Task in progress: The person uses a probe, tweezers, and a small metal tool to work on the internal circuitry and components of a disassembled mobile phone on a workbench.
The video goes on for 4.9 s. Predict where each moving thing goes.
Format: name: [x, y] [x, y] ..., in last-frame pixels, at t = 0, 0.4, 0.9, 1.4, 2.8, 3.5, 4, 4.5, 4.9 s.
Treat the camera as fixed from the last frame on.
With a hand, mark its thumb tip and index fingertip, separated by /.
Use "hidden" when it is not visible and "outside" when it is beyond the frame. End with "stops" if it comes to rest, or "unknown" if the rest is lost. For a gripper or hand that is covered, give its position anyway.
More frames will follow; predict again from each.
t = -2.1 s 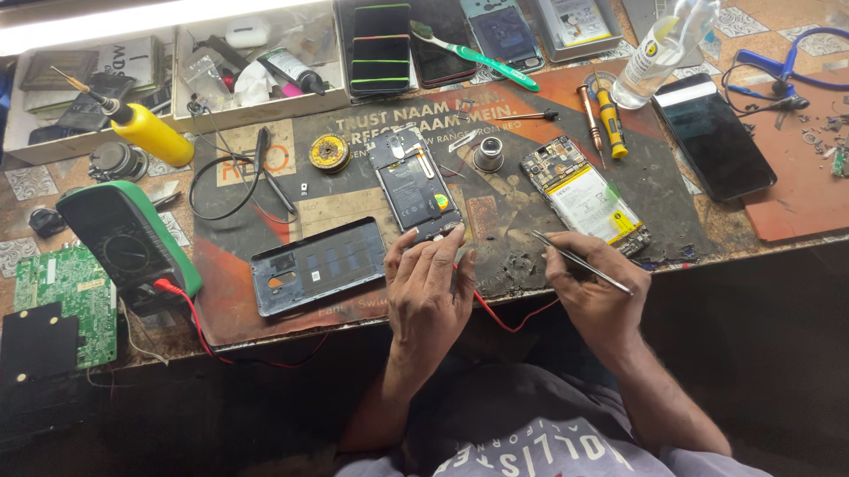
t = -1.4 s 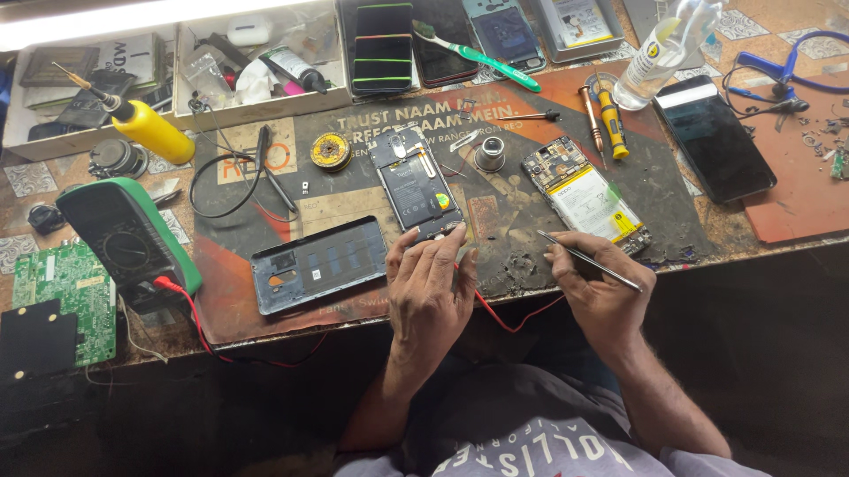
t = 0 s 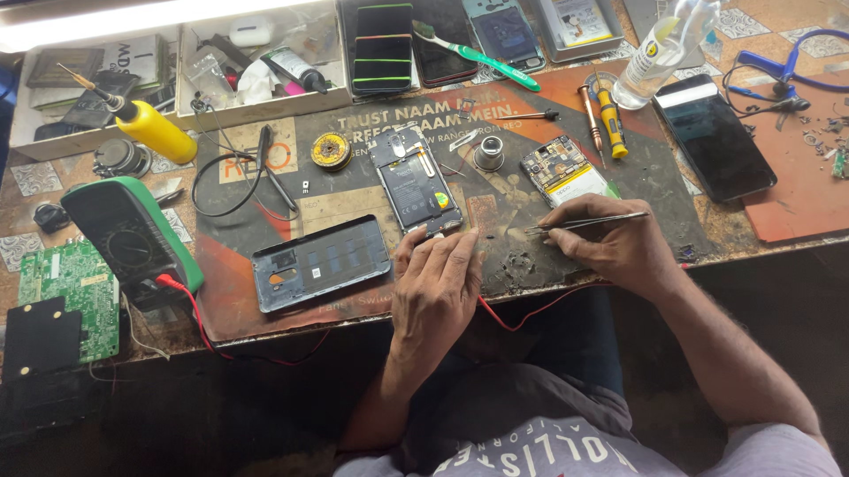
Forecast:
metal tweezers: [590, 221] [591, 223] [593, 222] [609, 239] [596, 229] [595, 198] [584, 204] stops
right hand: [555, 235]/[550, 223] [553, 235]/[550, 222] [556, 234]/[553, 223] [570, 233]/[559, 209] [571, 210]/[554, 195] [559, 219]/[558, 203] [549, 222]/[547, 207] stops

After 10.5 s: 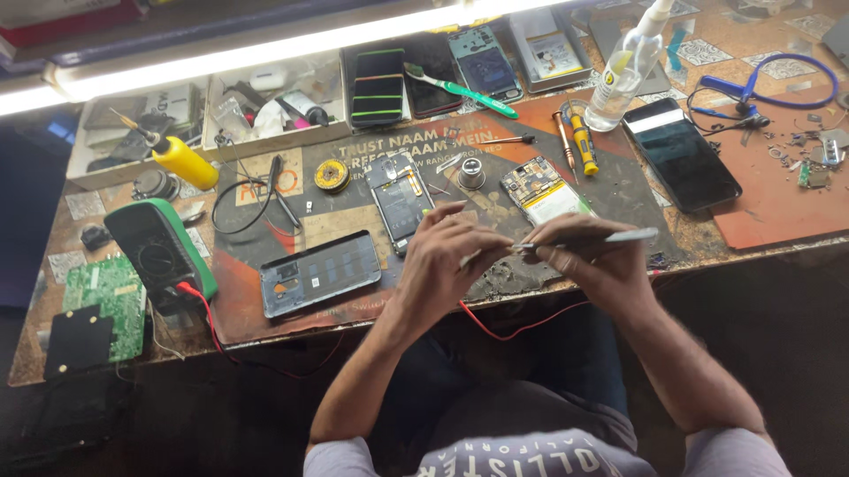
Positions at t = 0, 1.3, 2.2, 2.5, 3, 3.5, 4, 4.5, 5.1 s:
metal tweezers: [590, 240] [702, 292] [655, 259] [534, 229] [513, 237] [515, 238] [512, 240] [522, 237] [517, 219]
left hand: [505, 256]/[510, 245] [459, 187]/[452, 194] [485, 205]/[485, 202] [438, 215]/[431, 186] [409, 251]/[392, 223] [415, 254]/[395, 231] [419, 257]/[398, 232] [436, 254]/[416, 227] [455, 248]/[445, 227]
right hand: [544, 255]/[540, 239] [657, 273]/[660, 264] [603, 250]/[614, 234] [498, 239]/[500, 225] [481, 232]/[486, 221] [483, 233]/[488, 222] [483, 235]/[486, 223] [488, 236]/[488, 223] [491, 236]/[485, 224]

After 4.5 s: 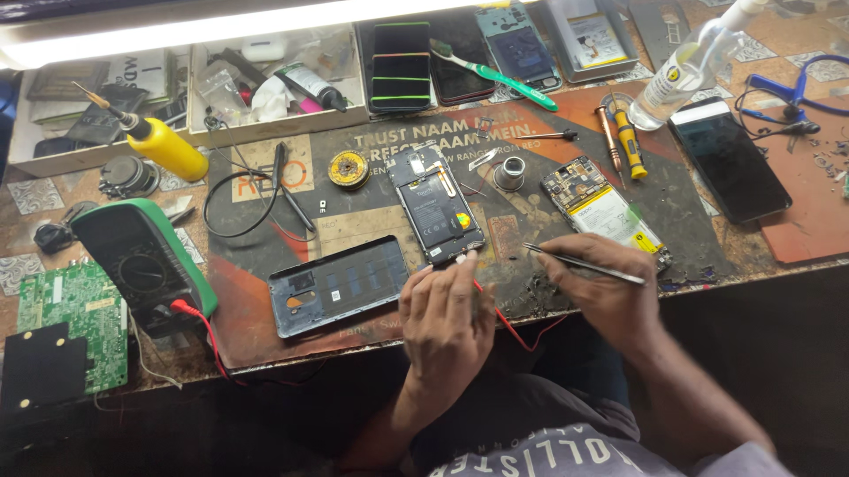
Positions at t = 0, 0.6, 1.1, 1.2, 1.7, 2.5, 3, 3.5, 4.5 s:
metal tweezers: [585, 264] [572, 239] [572, 245] [572, 246] [571, 247] [570, 250] [570, 251] [584, 244] [579, 274]
left hand: [490, 284]/[468, 253] [507, 275]/[496, 251] [511, 272]/[498, 248] [511, 273]/[498, 247] [510, 274]/[498, 247] [513, 274]/[500, 247] [508, 277]/[503, 248] [506, 280]/[501, 251] [511, 282]/[504, 255]

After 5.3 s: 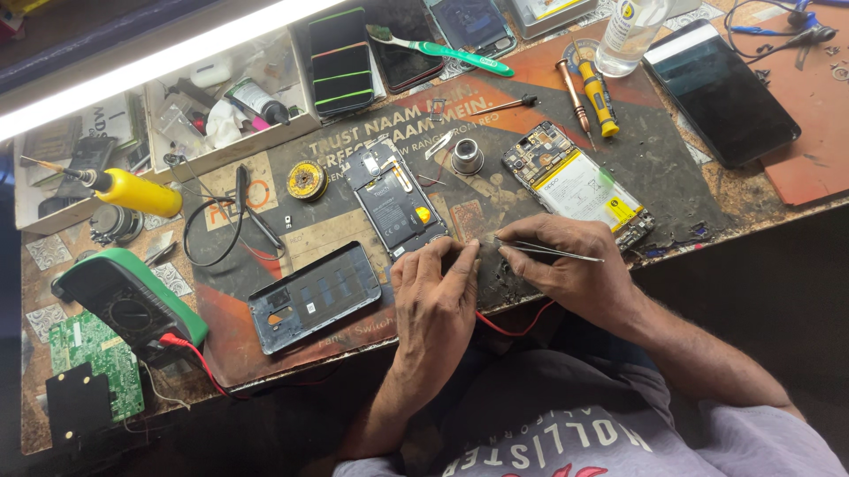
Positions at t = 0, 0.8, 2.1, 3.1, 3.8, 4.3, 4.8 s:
metal tweezers: [548, 250] [541, 252] [536, 256] [542, 252] [560, 251] [519, 276] [521, 269]
right hand: [507, 253]/[504, 234] [502, 258]/[498, 239] [498, 259]/[495, 239] [500, 255]/[498, 237] [514, 241]/[504, 212] [514, 274]/[480, 242] [523, 272]/[480, 244]

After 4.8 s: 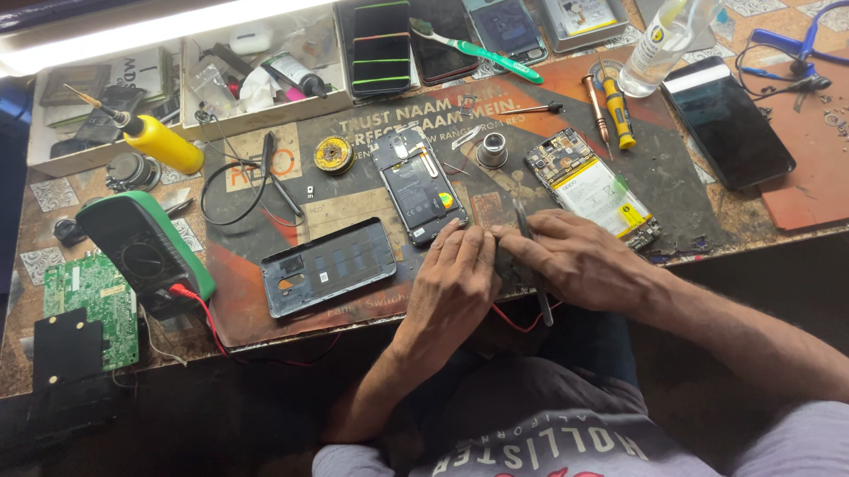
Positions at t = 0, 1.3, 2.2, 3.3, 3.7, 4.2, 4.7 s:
metal tweezers: [535, 265] [538, 261] [541, 260] [576, 213] [563, 244] [558, 213] [551, 206]
left hand: [485, 267]/[485, 232] [491, 265]/[487, 231] [494, 266]/[485, 233] [489, 255]/[473, 255] [497, 273]/[495, 239] [487, 254]/[476, 241] [471, 246]/[464, 216]
right hand: [534, 269]/[500, 236] [528, 268]/[507, 235] [538, 261]/[516, 233] [531, 220]/[520, 211] [517, 264]/[513, 251] [526, 231]/[515, 211] [524, 231]/[513, 219]

